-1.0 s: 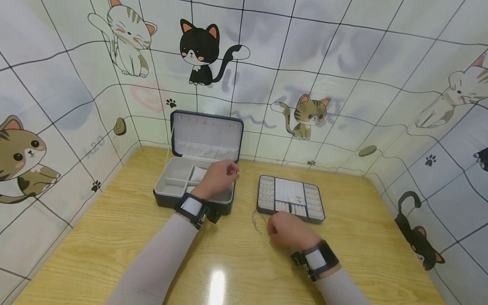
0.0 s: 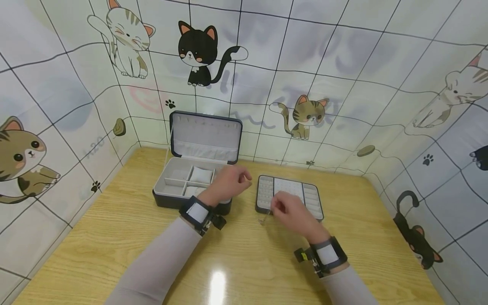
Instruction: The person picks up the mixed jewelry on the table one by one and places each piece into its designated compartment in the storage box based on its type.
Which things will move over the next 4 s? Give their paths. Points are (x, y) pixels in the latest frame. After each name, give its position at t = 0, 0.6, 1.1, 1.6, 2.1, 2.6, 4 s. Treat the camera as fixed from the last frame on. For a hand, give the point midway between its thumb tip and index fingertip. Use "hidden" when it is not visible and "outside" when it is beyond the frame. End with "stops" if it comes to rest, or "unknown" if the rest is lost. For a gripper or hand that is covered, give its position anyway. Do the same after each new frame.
thin silver chain: (265, 219) (264, 217) (263, 217) (259, 209) (254, 200) (248, 193) (221, 175)
left hand: (254, 182) (269, 210) (270, 210) (268, 202) (263, 193) (255, 181) (228, 159)
right hand: (276, 210) (275, 204) (273, 206) (279, 200) (273, 203) (256, 190) (236, 157)

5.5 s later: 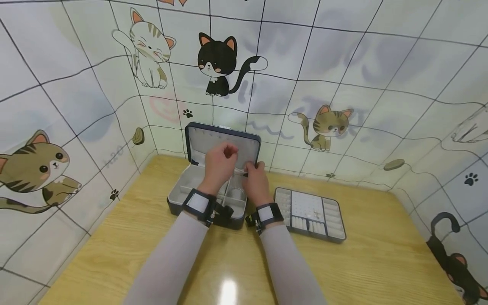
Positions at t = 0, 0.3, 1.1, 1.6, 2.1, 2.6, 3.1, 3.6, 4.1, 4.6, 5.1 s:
thin silver chain: (233, 174) (238, 161) (246, 155) (248, 154) (247, 154) (243, 149) stops
left hand: (239, 153) (243, 144) (246, 140) (246, 141) (245, 140) (242, 145) (240, 161) (252, 174) (257, 178) (264, 184) (271, 190)
right hand: (250, 176) (250, 175) (250, 176) (250, 175) (250, 175) (249, 172) (249, 170) (250, 169) (257, 177) (263, 189) (276, 194)

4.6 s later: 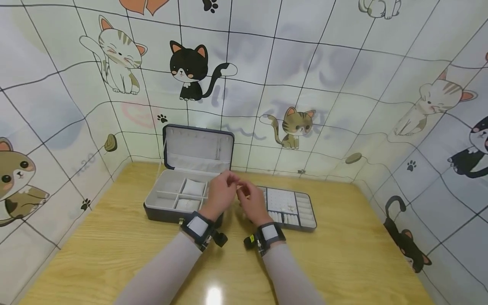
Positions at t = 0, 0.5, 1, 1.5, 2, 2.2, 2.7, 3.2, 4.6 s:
left hand: (239, 182) (247, 187) (254, 195) (256, 201) (256, 204) (256, 205) (256, 207) (255, 209) (254, 204)
right hand: (239, 187) (252, 191) (281, 185) (301, 186) (310, 193) (312, 196) (308, 207) (308, 208) (308, 203)

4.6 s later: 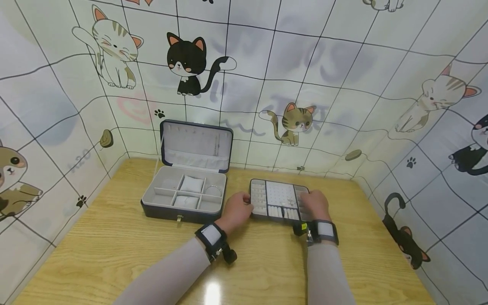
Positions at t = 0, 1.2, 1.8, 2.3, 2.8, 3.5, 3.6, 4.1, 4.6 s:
gray divided jewelry tray: (281, 202) (281, 193) (278, 186) (271, 182) (263, 179) (245, 174) (244, 175) (236, 175) (223, 173)
left hand: (253, 201) (253, 193) (248, 183) (240, 176) (232, 172) (213, 162) (212, 162) (205, 161) (193, 157)
right hand: (308, 200) (310, 189) (309, 182) (305, 177) (299, 174) (280, 174) (279, 174) (272, 175) (259, 177)

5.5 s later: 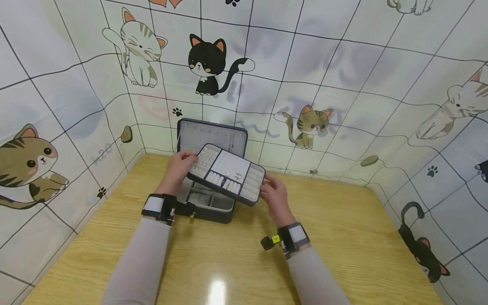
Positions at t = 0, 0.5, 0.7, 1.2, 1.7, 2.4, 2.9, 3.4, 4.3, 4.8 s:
gray divided jewelry tray: (228, 174) (220, 175) (217, 175) (212, 177) (208, 179) (204, 181) (203, 183) stops
left hand: (199, 157) (192, 157) (190, 158) (183, 162) (178, 165) (175, 168) (174, 170) (172, 171) (179, 172) (183, 173)
right hand: (264, 181) (257, 183) (256, 183) (249, 185) (244, 189) (241, 190) stops

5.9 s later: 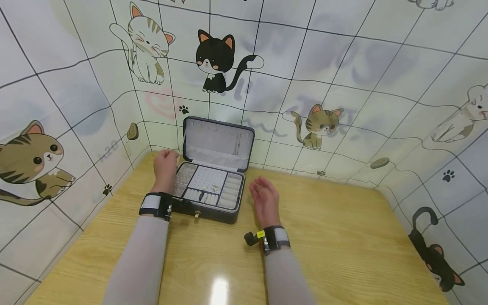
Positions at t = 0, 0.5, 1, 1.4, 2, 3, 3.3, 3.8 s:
right hand: (260, 182) (261, 176) (255, 174) (254, 173) (251, 174) (251, 172) stops

